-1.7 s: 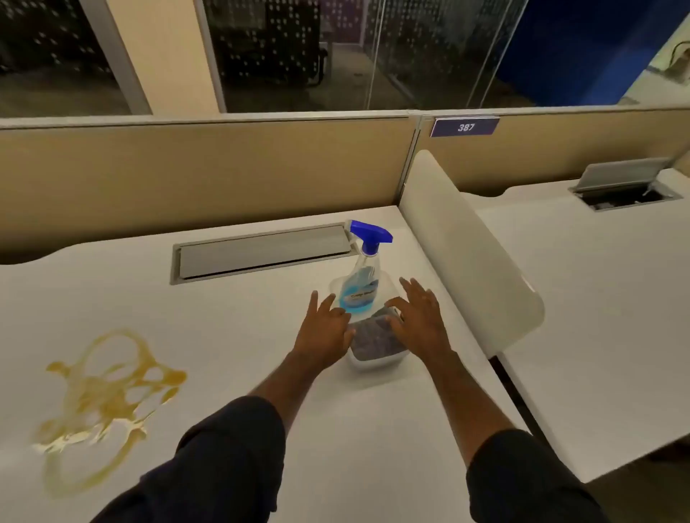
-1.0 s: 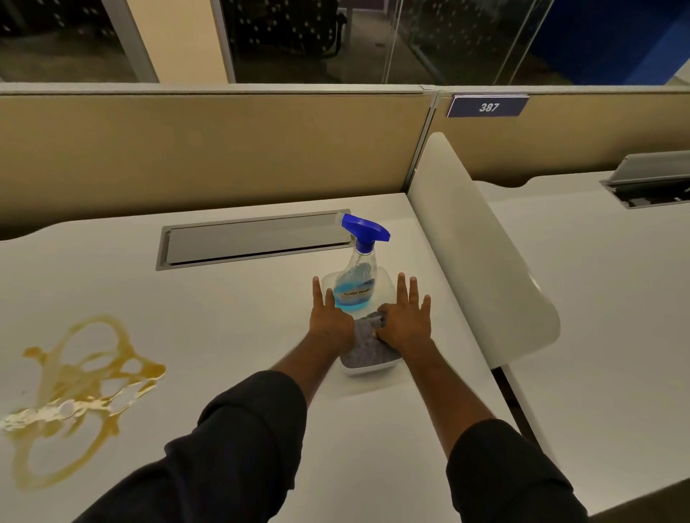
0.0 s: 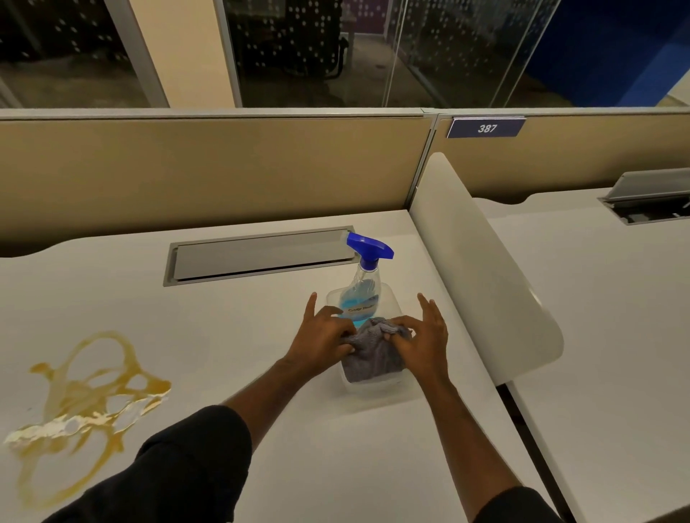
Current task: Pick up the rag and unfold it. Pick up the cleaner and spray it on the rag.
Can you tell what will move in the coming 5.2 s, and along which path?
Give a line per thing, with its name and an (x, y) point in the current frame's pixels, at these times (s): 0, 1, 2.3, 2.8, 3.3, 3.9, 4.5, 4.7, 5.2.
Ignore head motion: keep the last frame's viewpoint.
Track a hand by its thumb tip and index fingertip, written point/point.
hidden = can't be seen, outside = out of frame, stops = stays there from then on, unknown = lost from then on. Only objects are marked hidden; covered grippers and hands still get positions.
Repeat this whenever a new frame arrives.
gray rag: (373, 349) (307, 341) hidden outside outside (82, 427) (65, 381) (25, 372) outside
spray bottle of blue cleaner: (363, 286) (363, 286) (363, 286) (363, 286) (363, 286) (359, 288) (365, 279) (359, 261) (108, 402)
left hand: (357, 341)/(355, 332) (281, 319)/(280, 303) unknown
right hand: (387, 327)/(394, 320) (347, 329)/(356, 308) outside outside (262, 317)/(257, 310) (359, 271)/(385, 253) (368, 234)/(371, 227) (366, 195)/(386, 190) (122, 350)/(118, 329)

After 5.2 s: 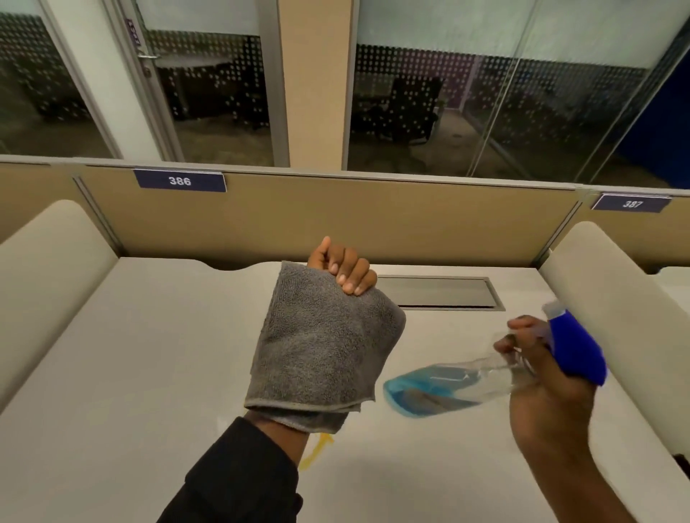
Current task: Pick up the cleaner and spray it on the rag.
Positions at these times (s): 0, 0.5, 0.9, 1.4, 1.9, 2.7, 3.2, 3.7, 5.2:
gray rag: (321, 345) (248, 353) (226, 356) (214, 354) (204, 349) (224, 339) (232, 337) (291, 345) (345, 330)
spray bottle of blue cleaner: (491, 377) (364, 460) (269, 484) (288, 467) (358, 476) (325, 493) (392, 492) (407, 461) (469, 311)
left hand: (338, 240)/(344, 273) (287, 216)/(281, 267) (263, 205)/(264, 271) (243, 194)/(243, 262) (220, 187)/(224, 253) (254, 198)/(246, 260) (259, 199)/(253, 255) (335, 214)/(322, 267) (366, 237)/(361, 269)
right hand: (527, 340)/(535, 326) (350, 432)/(351, 390) (229, 414)/(244, 421) (239, 398)/(269, 412) (335, 401)/(344, 418) (279, 435)/(300, 443) (364, 417)/(367, 429) (367, 398)/(375, 411) (467, 276)/(462, 278)

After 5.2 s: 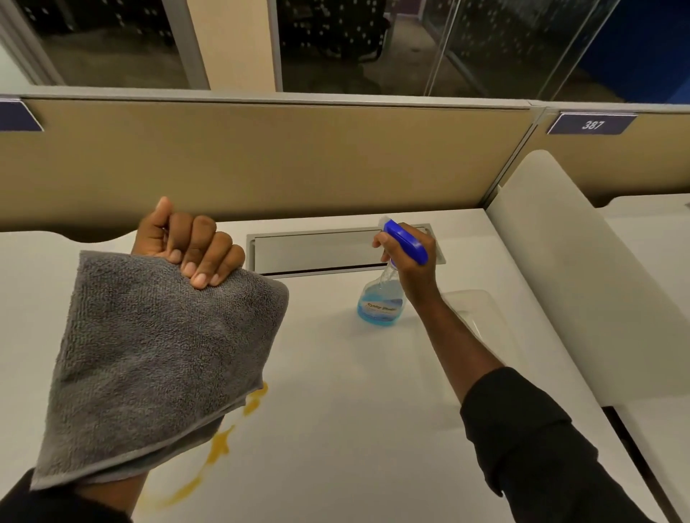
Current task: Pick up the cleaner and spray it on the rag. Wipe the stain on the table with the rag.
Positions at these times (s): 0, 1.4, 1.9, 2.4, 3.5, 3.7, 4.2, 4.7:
gray rag: (156, 361) outside outside (102, 483) (300, 388) (270, 398) (248, 433) (251, 379)
left hand: (194, 199)/(183, 256) (79, 302)/(90, 388) outside/(27, 460) (111, 471)/(114, 458) (95, 450)/(85, 403) (51, 428)/(45, 389) (53, 429)/(49, 389) (57, 425)/(51, 387)
right hand: (384, 237)/(379, 239) outside/(103, 480) (79, 485)/(43, 498) outside (294, 368)/(305, 357) (243, 419)/(260, 389) (212, 425)/(254, 385) (227, 369)/(240, 336)

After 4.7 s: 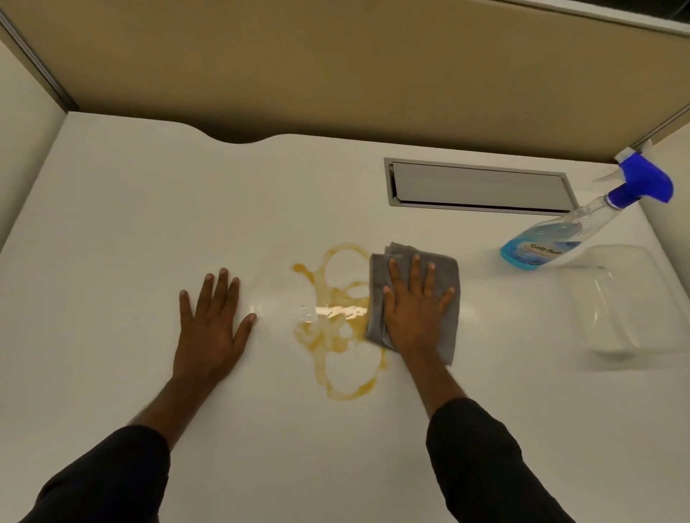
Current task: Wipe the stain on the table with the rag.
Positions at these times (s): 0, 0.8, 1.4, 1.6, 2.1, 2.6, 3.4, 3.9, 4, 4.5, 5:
gray rag: (414, 302) (379, 395) (361, 395) (401, 311) (317, 352) (376, 331) (401, 289) (306, 349) (312, 310) (309, 366) (296, 309)
left hand: (248, 316)/(232, 282) (247, 315)/(231, 281) (247, 315)/(231, 281) (247, 315)/(231, 281) (245, 314)/(231, 280) (244, 315)/(230, 281) (231, 312)/(231, 282) stops
right hand: (389, 289)/(400, 260) (349, 402)/(352, 361) (334, 409)/(326, 368) (375, 306)/(381, 275) (281, 360)/(276, 322) (350, 335)/(351, 297) (385, 284)/(389, 256) (265, 351)/(264, 313) (278, 307)/(281, 274) (269, 377)/(265, 339) (255, 314)/(258, 277)

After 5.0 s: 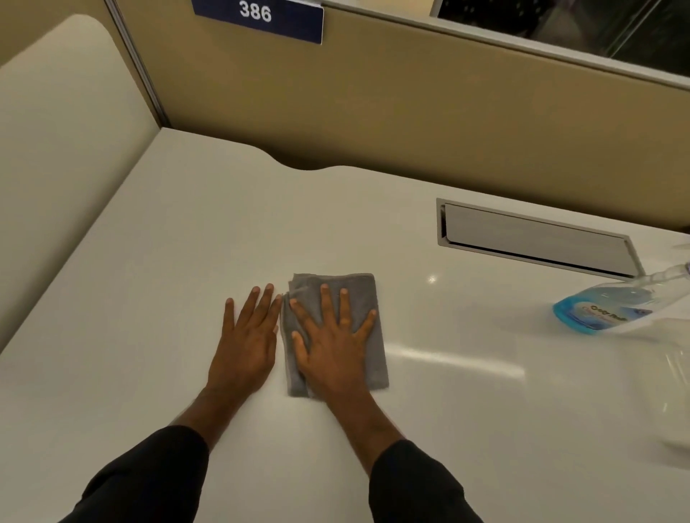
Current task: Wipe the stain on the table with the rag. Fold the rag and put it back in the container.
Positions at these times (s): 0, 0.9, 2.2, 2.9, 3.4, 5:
gray rag: (334, 334) (378, 335) (450, 404) (353, 355) (355, 418) (489, 399)
left hand: (269, 327)/(275, 296) (270, 327)/(274, 299) (271, 328)/(275, 298) (272, 327)/(276, 299) (270, 329)/(274, 301) (436, 424)/(442, 444)
right hand: (294, 333)/(302, 297) (335, 340)/(362, 298) (421, 413)/(429, 370) (316, 375)/(316, 325) (388, 374)/(390, 344) (620, 405)/(554, 380)

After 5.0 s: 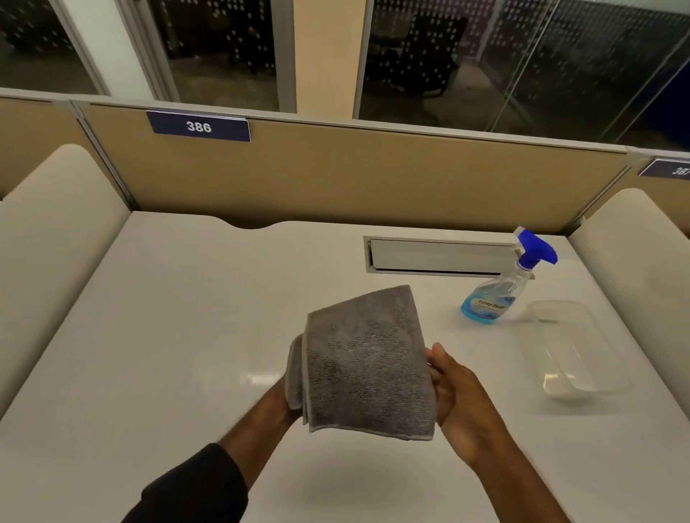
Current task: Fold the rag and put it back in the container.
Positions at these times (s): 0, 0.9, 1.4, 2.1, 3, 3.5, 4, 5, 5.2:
gray rag: (364, 364) (400, 359) (413, 364) (386, 396) (387, 399) (380, 408) (349, 358) (584, 381) (639, 363)
left hand: (343, 393)/(333, 396) (370, 338)/(371, 325) (367, 331)/(379, 331) (391, 356)/(401, 322) (391, 402)/(387, 361) (382, 371)/(380, 357) (317, 325)/(315, 327) (544, 369)/(534, 369) (577, 346)/(572, 343)
right hand: (430, 349)/(403, 345) (451, 339)/(436, 322) (462, 340)/(472, 360) (415, 365)/(414, 380) (373, 378)/(381, 310) (434, 341)/(381, 342) (379, 365)/(374, 347) (612, 389)/(616, 369) (671, 370)/(673, 363)

